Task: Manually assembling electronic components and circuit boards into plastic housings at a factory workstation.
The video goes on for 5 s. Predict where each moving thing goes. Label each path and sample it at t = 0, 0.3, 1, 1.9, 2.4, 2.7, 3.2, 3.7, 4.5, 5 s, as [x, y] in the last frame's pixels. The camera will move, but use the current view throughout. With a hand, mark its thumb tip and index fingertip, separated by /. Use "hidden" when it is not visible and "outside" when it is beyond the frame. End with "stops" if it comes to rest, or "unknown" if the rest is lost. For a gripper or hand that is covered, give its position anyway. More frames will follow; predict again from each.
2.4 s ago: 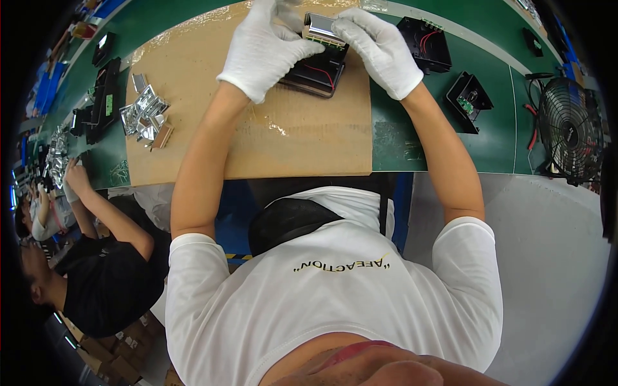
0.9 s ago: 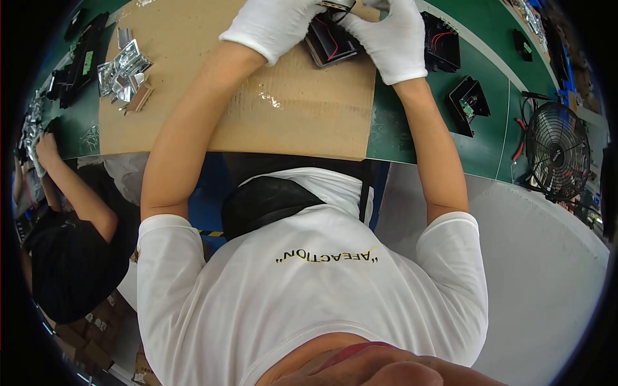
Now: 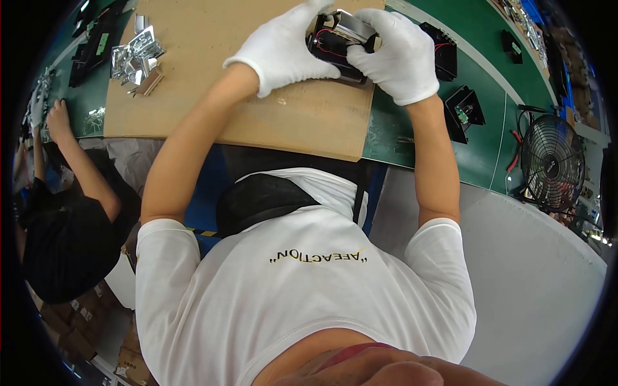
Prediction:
black plastic housing with wired circuit board: [338, 56] [341, 58] [342, 54] [348, 52] [342, 56] [343, 60] [328, 22] outside stops
silver reflector: [353, 26] [353, 25] [351, 21] [356, 19] [345, 30] [341, 30] outside outside stops
black plastic housing with wired circuit board: [512, 46] [512, 46] [512, 46] [512, 46] [512, 46] [512, 46] [512, 46] outside [333, 86] [346, 63]
silver reflector: hidden hidden hidden hidden hidden hidden hidden hidden [147, 16] [372, 0]
left hand: [333, 65]/[326, 13] [332, 53]/[327, 8] [337, 70]/[322, 21] [341, 69]/[321, 19] [338, 72]/[318, 21] [332, 72]/[314, 23] [314, 43]/outside [306, 31]/outside [342, 91]/[346, 54] [324, 81]/[354, 30]
right hand: [364, 36]/[360, 15] [357, 44]/[354, 23] [357, 43]/[354, 23] [365, 40]/[356, 25] [351, 46]/[352, 37] [350, 39]/[351, 32] [349, 14]/[342, 6] outside [156, 4]/[137, 18] outside

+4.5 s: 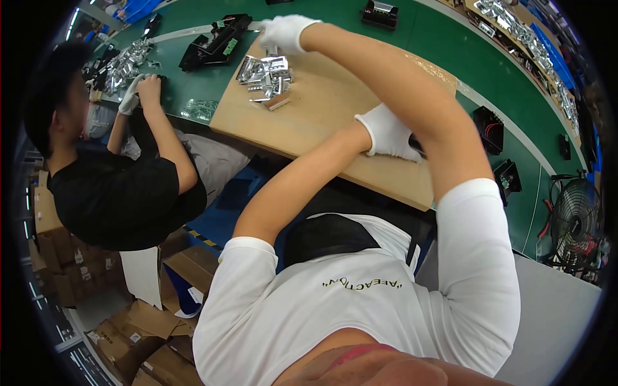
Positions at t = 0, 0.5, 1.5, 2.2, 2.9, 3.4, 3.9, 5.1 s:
black plastic housing with wired circuit board: [417, 145] [426, 129] [414, 126] [415, 122] [418, 123] [419, 124] [419, 127] [417, 130]
silver reflector: [269, 46] [443, 84] [438, 86] [423, 79] [421, 86] [425, 91] stops
left hand: [417, 153]/[422, 125] [404, 143]/[430, 106] [420, 106]/[425, 83] [413, 94]/[418, 65] [408, 92]/[418, 74] [415, 99]/[407, 64] [410, 120]/[409, 111] [409, 115]/[409, 111]
right hand: [280, 39]/[259, 43] [442, 70]/[443, 79] [440, 94]/[431, 97] [436, 99]/[430, 87] [426, 105]/[420, 96] [428, 103]/[429, 81] [420, 105]/[419, 84] [429, 107]/[427, 88]

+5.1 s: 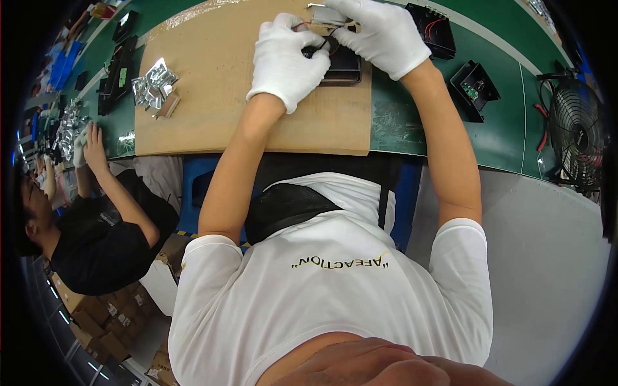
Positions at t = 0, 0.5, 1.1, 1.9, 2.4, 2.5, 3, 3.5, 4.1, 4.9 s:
black plastic housing with wired circuit board: [337, 62] [341, 57] [333, 60] [327, 56] [330, 59] [329, 58] [324, 56] [315, 50] [314, 51] outside
silver reflector: [328, 14] [335, 15] [327, 19] [326, 25] [325, 30] [324, 29] [326, 23] [308, 28] [310, 30] outside
left hand: [320, 49]/[319, 43] [333, 56]/[327, 25] [307, 38]/[289, 20] [326, 64]/[295, 15] [331, 75]/[306, 28] [330, 75]/[308, 27] [329, 73]/[307, 27] [329, 74]/[303, 29] [330, 76]/[305, 30] [296, 54]/[283, 22]
right hand: [339, 31]/[329, 9] [354, 37]/[344, 18] [354, 37]/[340, 17] [353, 49]/[339, 30] [354, 49]/[342, 32] [354, 47]/[342, 28] [361, 43]/[348, 29] [339, 48]/[338, 41] [335, 45]/[334, 40] outside

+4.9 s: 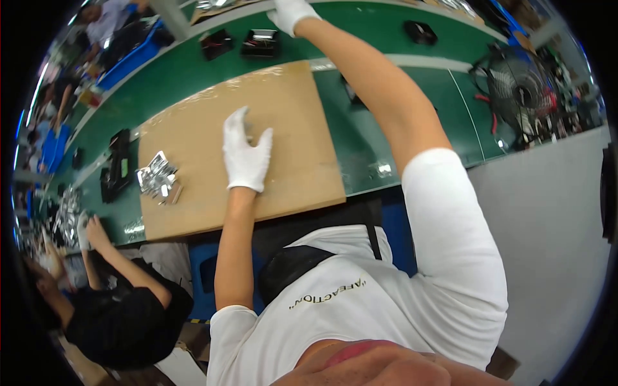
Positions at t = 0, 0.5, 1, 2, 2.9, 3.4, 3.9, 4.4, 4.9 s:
black plastic housing with wired circuit board: [420, 33] [391, 31] [298, 132] [313, 128] [295, 143] [307, 134] [303, 130] [298, 127] [303, 122]
silver reflector: hidden hidden hidden [316, 65] [308, 85] [301, 86] [299, 91] [290, 84] [287, 85]
left hand: [270, 137]/[253, 112] [275, 148]/[259, 119] [301, 152]/[288, 124] [317, 121]/[302, 106] [288, 114]/[290, 102] [291, 114]/[294, 97] [288, 111]/[280, 81] [287, 104]/[277, 81] [277, 105]/[267, 85]
right hand: [276, 10]/[280, 3] [395, 28]/[396, 30] [188, 106]/[180, 107] [321, 72]/[320, 68] [305, 96]/[303, 90] [297, 100]/[293, 98] [305, 85]/[297, 85] [306, 90]/[297, 89] [308, 100]/[299, 98]

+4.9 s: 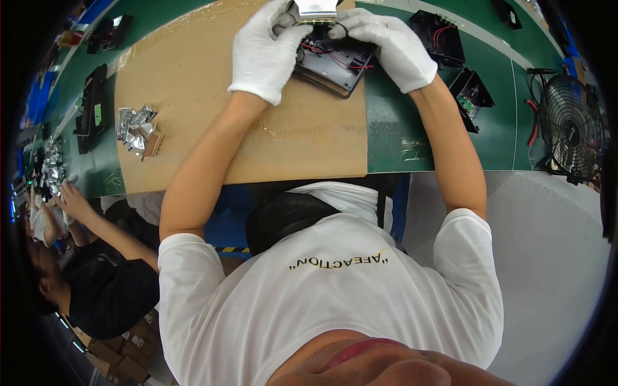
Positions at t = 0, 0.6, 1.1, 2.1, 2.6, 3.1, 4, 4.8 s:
black plastic housing with wired circuit board: [332, 65] [332, 71] [347, 66] [331, 69] [329, 69] [332, 72] [335, 77] [351, 66]
silver reflector: [317, 9] [328, 21] [355, 25] [333, 35] [337, 39] [339, 40] [336, 50] [356, 44]
left hand: [297, 32]/[287, 5] [309, 33]/[310, 5] [336, 63]/[329, 59] [334, 55]/[319, 24] [339, 76]/[318, 32] [335, 79]/[311, 38] [337, 77]/[315, 37] [327, 86]/[310, 43]
right hand: [345, 35]/[333, 30] [343, 39]/[342, 16] [359, 43]/[351, 20] [364, 50]/[358, 29] [365, 55]/[356, 33] [372, 55]/[362, 33] [351, 55]/[348, 41] [350, 44]/[354, 42]

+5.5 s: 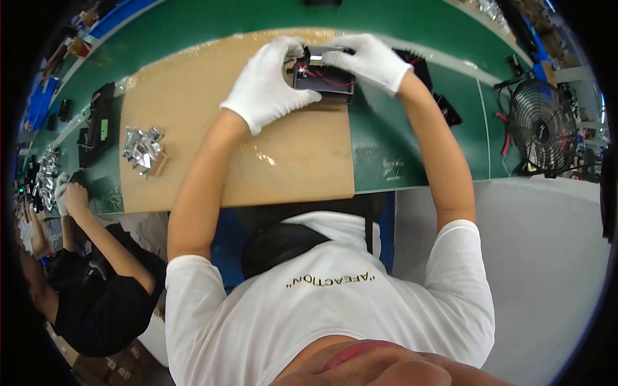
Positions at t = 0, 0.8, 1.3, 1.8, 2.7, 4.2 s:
black plastic housing with wired circuit board: [323, 76] [205, 19] stops
silver reflector: [323, 53] [204, 9] stops
black plastic housing with wired circuit board: hidden outside [327, 87] [325, 85] [321, 82] [317, 100]
silver reflector: hidden hidden hidden [160, 106] [351, 28] [330, 47]
left hand: [303, 71]/[300, 52] [290, 61]/[293, 51] [322, 94]/[323, 66] [318, 82]/[306, 64] [318, 68]/[317, 55] [306, 82]/[297, 77]
right hand: [324, 54]/[325, 49] outside [191, 67]/[181, 70] [168, 85]/[163, 84] [356, 37]/[344, 35] [320, 59]/[331, 59]

